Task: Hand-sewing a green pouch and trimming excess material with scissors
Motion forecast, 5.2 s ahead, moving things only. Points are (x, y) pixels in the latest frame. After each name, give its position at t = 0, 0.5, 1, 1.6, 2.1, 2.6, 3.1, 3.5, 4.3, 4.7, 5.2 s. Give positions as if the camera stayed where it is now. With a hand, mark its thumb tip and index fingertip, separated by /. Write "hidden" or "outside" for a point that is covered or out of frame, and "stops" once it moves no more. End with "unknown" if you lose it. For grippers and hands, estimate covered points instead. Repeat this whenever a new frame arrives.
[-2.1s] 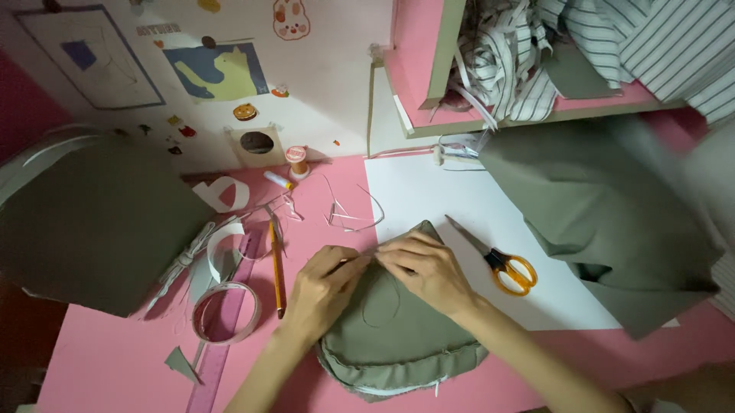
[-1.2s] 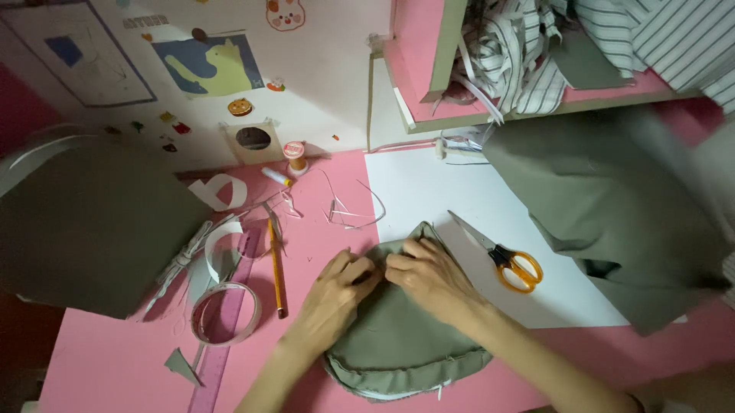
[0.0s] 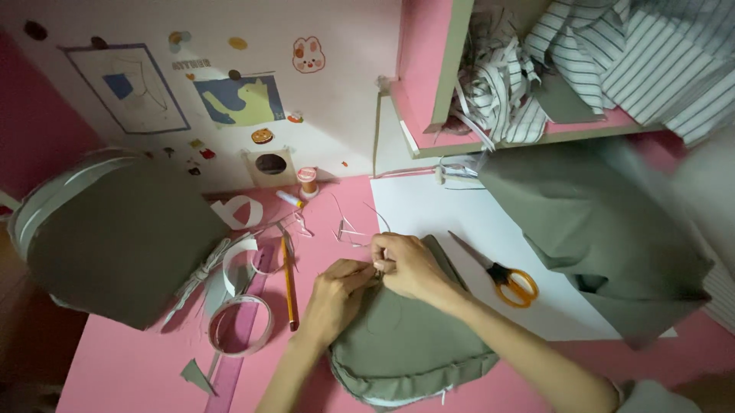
sewing needle with thread: (377, 271) (378, 267) (385, 279) (387, 284) (377, 255) (380, 250) (379, 253) (375, 234) (446, 207) (426, 236) (390, 233)
left hand: (366, 282)/(380, 271) (363, 278)/(374, 267) (370, 289)/(380, 280) (371, 304)/(382, 292) (363, 266)/(377, 256) (364, 268)/(379, 263) (358, 280)/(382, 260) (372, 271)/(378, 258) (379, 270)/(368, 263) (377, 268)/(366, 250) (370, 273)/(379, 260)
right hand: (394, 268)/(383, 266) (395, 261)/(380, 264) (388, 281)/(386, 280) (395, 284)/(391, 283) (390, 246)/(377, 253) (379, 247)/(383, 245) (392, 256)/(383, 255) (381, 231)/(379, 236) (457, 187)/(464, 188) (430, 225)/(430, 228) (402, 235)/(393, 234)

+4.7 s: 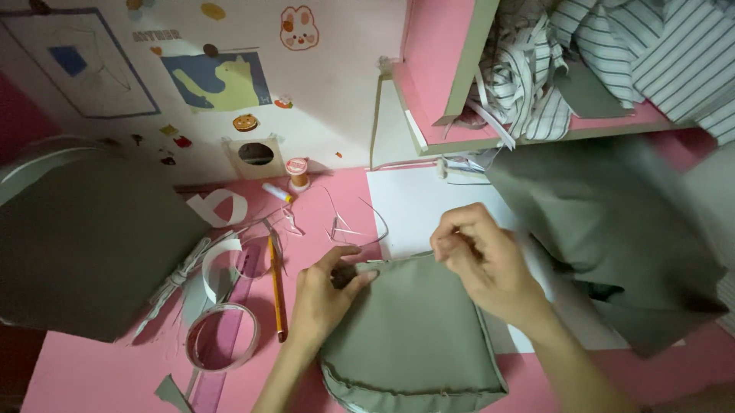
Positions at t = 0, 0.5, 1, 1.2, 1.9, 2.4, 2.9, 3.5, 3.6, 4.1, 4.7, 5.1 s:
sewing needle with thread: (435, 251) (391, 241) (394, 254) (394, 254) (390, 255) (386, 253) (384, 256) (379, 258) (380, 259) (378, 258) (385, 253) (380, 259)
left hand: (373, 276)/(361, 255) (366, 281)/(377, 268) (362, 276)/(370, 267) (383, 272)/(376, 253) (378, 270)/(379, 254) (377, 270)/(379, 256) (375, 272)/(378, 256) (367, 273)/(376, 257) (365, 274)/(373, 257) (366, 268)/(374, 257) (373, 265)/(375, 260) (377, 269)/(381, 261)
right hand: (441, 238)/(440, 242) (405, 243)/(394, 242) (423, 247)/(397, 246) (428, 248)/(401, 255) (424, 251)/(395, 255) (417, 239)/(392, 248) (414, 246)/(390, 255) (406, 246)/(385, 256) (409, 247)/(385, 256) (403, 247)/(384, 259) (396, 240)/(392, 255) (394, 243)/(385, 261)

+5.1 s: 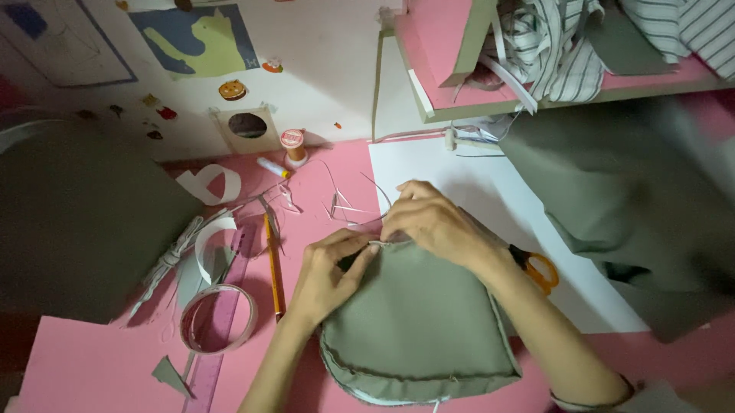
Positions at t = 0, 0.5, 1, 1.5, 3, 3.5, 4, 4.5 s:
sewing needle with thread: (381, 239) (382, 241) (380, 240) (370, 247) (396, 249) (383, 242) stops
left hand: (377, 250)/(382, 241) (377, 249)/(380, 242) (376, 247)/(378, 242) (371, 252)/(372, 243) (374, 247)/(371, 231) (358, 245)/(367, 233) (362, 247)/(364, 229) (365, 245)/(371, 243)
right hand: (397, 222)/(387, 241) (396, 218)/(383, 242) (395, 221)/(382, 240) (379, 250)/(374, 260) (409, 260)/(404, 258) (390, 259)/(386, 256) (383, 255)/(386, 260) (387, 254)/(384, 254)

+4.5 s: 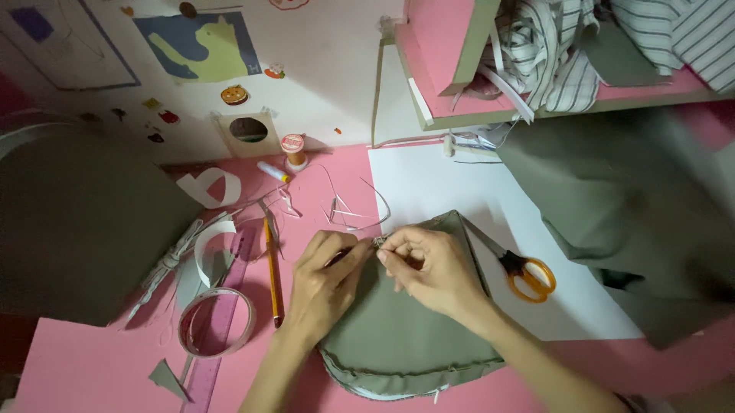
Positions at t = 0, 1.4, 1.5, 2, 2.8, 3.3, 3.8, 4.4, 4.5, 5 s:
green fabric pouch: (409, 312) (406, 318) (407, 317) (411, 320) (412, 321) (418, 324) stops
sewing needle with thread: (378, 247) (377, 245) (378, 244) (368, 241) (366, 239) (381, 201) (415, 212) (487, 180) (497, 177) (524, 175)
left hand: (366, 250)/(371, 247) (369, 252)/(374, 239) (370, 253)/(375, 240) (363, 255)/(375, 246) (362, 257)/(370, 251) (367, 257)/(375, 253) (367, 259)/(377, 254) (370, 257)/(379, 252) (373, 258)/(379, 252) (375, 263)/(376, 248)
right hand: (386, 258)/(383, 258) (381, 259)/(388, 265) (380, 263)/(392, 268) (382, 250)/(381, 249) (375, 253)/(386, 250) (383, 206)/(385, 206) (418, 178)/(419, 184) (528, 125)/(524, 131) (540, 122)/(537, 129) (573, 109)/(576, 127)

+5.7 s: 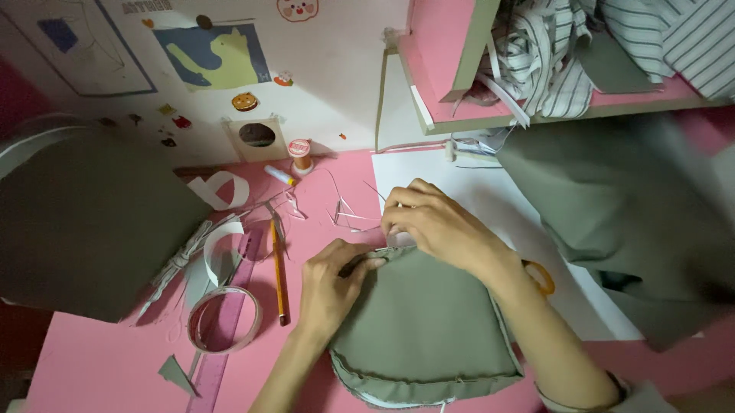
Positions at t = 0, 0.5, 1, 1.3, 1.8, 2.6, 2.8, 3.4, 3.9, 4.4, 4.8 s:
right hand: (395, 228)/(392, 238) (404, 223)/(384, 240) (412, 224)/(388, 244) (405, 224)/(380, 244) (388, 236)/(382, 252) (395, 221)/(372, 245) (388, 227)/(375, 251) (396, 224)/(385, 242) (395, 219)/(385, 243) (392, 224)/(386, 250) (386, 228)/(377, 251)

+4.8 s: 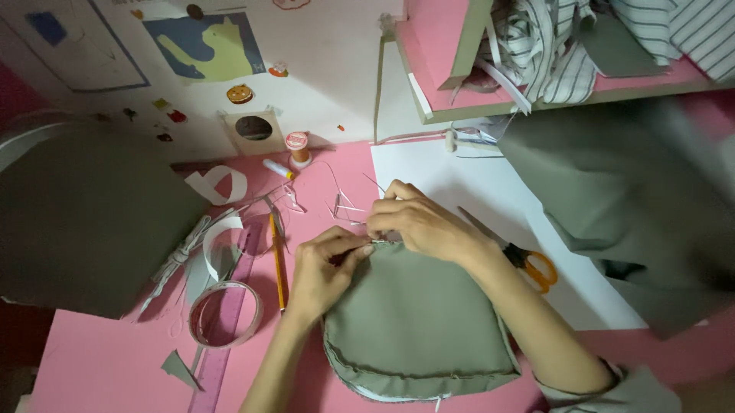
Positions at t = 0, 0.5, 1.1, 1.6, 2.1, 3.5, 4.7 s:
right hand: (386, 219)/(378, 243) (393, 210)/(378, 236) (393, 213)/(387, 239) (386, 217)/(383, 244) (383, 226)/(382, 237) (389, 232)/(397, 242) (383, 240)/(370, 254)

